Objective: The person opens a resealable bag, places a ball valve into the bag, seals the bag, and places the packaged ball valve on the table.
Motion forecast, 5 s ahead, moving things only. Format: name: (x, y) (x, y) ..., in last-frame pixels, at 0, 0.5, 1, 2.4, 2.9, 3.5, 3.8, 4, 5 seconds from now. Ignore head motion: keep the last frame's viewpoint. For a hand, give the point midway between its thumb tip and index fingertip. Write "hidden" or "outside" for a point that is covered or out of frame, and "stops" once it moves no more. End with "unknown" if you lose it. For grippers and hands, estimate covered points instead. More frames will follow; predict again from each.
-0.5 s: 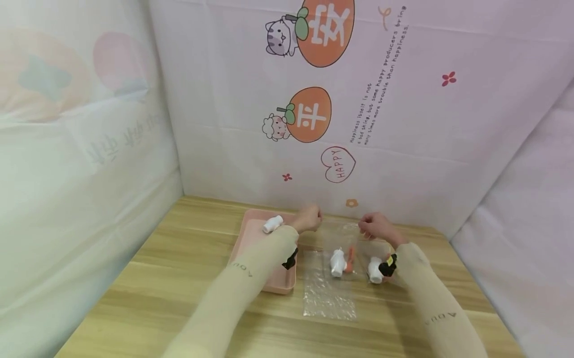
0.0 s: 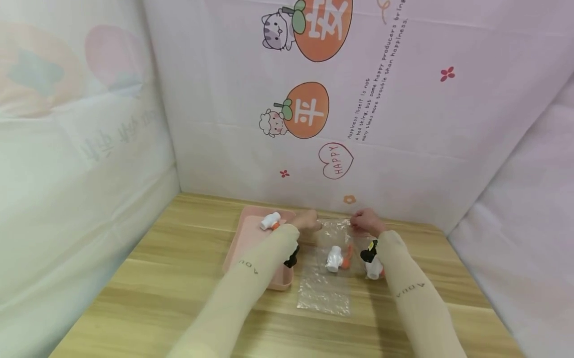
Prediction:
clear resealable bag: (324, 286) (324, 286) (324, 286) (320, 273) (322, 260) (328, 254) (331, 255) (330, 261) (336, 257)
left hand: (323, 226) (330, 223) (332, 239) (319, 255) (319, 259) (317, 261) (311, 260) (307, 260) (306, 256)
right hand: (357, 222) (349, 215) (339, 243) (321, 299) (332, 273) (336, 256) (341, 246) (350, 243) (370, 233)

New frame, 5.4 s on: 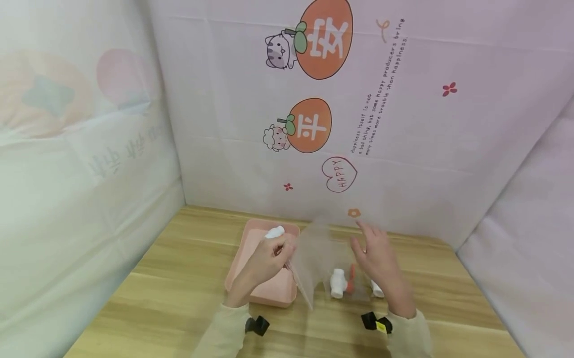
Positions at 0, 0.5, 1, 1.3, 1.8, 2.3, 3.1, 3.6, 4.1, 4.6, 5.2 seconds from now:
clear resealable bag: (314, 261) (302, 265) (299, 253) (302, 254) (318, 263) (317, 262) (318, 264) (323, 264) (319, 268) (315, 267) (323, 280)
left hand: (294, 253) (301, 249) (315, 256) (325, 267) (328, 275) (331, 284) (329, 279) (327, 283) (325, 279) (327, 284) (328, 288)
right hand: (357, 232) (310, 282) (318, 274) (324, 272) (327, 286) (332, 296) (333, 286) (328, 283) (330, 280) (332, 281) (336, 284)

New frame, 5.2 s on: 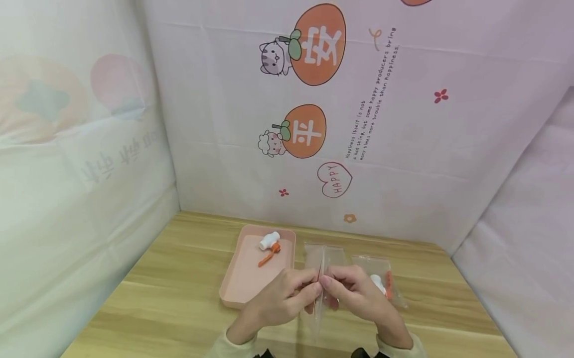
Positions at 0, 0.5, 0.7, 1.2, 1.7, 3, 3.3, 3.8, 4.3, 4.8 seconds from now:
clear resealable bag: (317, 285) (318, 290) (319, 291) (318, 293) (319, 294) (320, 283) (325, 280) (326, 277) (320, 273) (315, 269)
left hand: (323, 293) (322, 292) (323, 290) (323, 288) (326, 288) (319, 282) (313, 277) (306, 271) (298, 265) (297, 260)
right hand: (331, 290) (331, 287) (332, 287) (331, 288) (332, 288) (335, 281) (336, 279) (340, 278) (344, 276) (347, 274)

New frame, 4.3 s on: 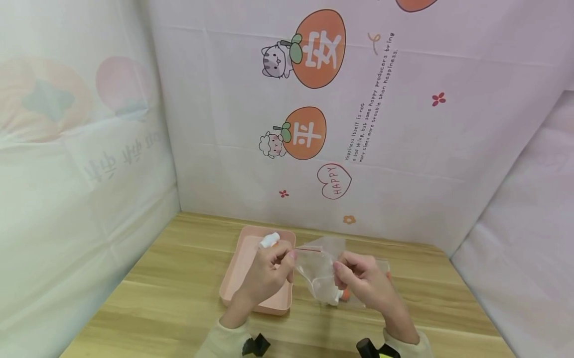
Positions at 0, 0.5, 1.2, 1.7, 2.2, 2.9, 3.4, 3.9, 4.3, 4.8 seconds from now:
clear resealable bag: (320, 271) (315, 267) (314, 276) (319, 268) (313, 262) (312, 262) (312, 267) (310, 265) (316, 264) (315, 264)
left hand: (298, 263) (297, 258) (284, 267) (293, 266) (292, 257) (289, 256) (296, 261) (292, 256) (300, 257) (293, 253)
right hand: (343, 274) (346, 272) (347, 276) (349, 253) (337, 257) (328, 258) (321, 263) (324, 264) (327, 266) (330, 260)

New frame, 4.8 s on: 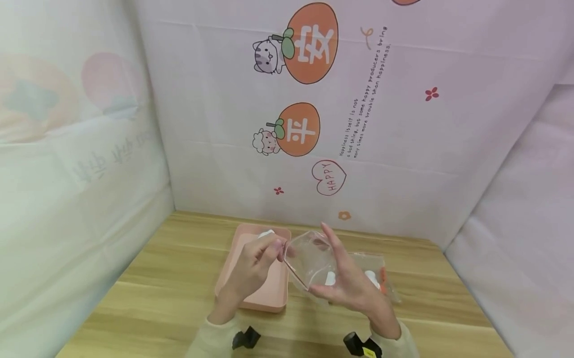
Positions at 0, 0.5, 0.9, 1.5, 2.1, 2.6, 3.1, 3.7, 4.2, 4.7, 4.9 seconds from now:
clear resealable bag: (309, 262) (313, 258) (315, 258) (319, 256) stops
white ball valve with orange handle: (266, 235) (266, 235) (266, 235) (266, 235) (271, 242) (272, 243) (271, 242) (272, 245) (274, 254) stops
left hand: (286, 252) (281, 249) (276, 242) (280, 245) (272, 257) (269, 258) (267, 251) (264, 251) (259, 255) (263, 264) (262, 260)
right hand: (323, 258) (325, 254) (328, 252) (331, 251) (331, 250) (330, 250) (331, 249) stops

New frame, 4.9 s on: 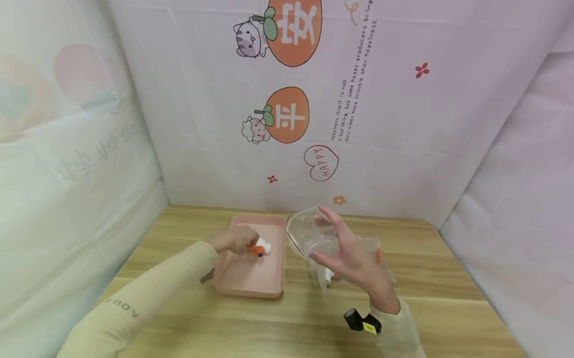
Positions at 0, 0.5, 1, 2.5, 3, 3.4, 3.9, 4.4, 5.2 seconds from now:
clear resealable bag: (312, 242) (310, 242) (310, 242) (310, 242) (307, 245) (308, 248) (304, 251) (302, 258) (298, 267)
white ball valve with orange handle: (259, 248) (245, 254) (255, 240) (281, 207) (292, 200) (299, 212) (307, 226) (301, 228) (293, 247)
left hand: (257, 250) (251, 242) (262, 234) (290, 184) (304, 173) unknown

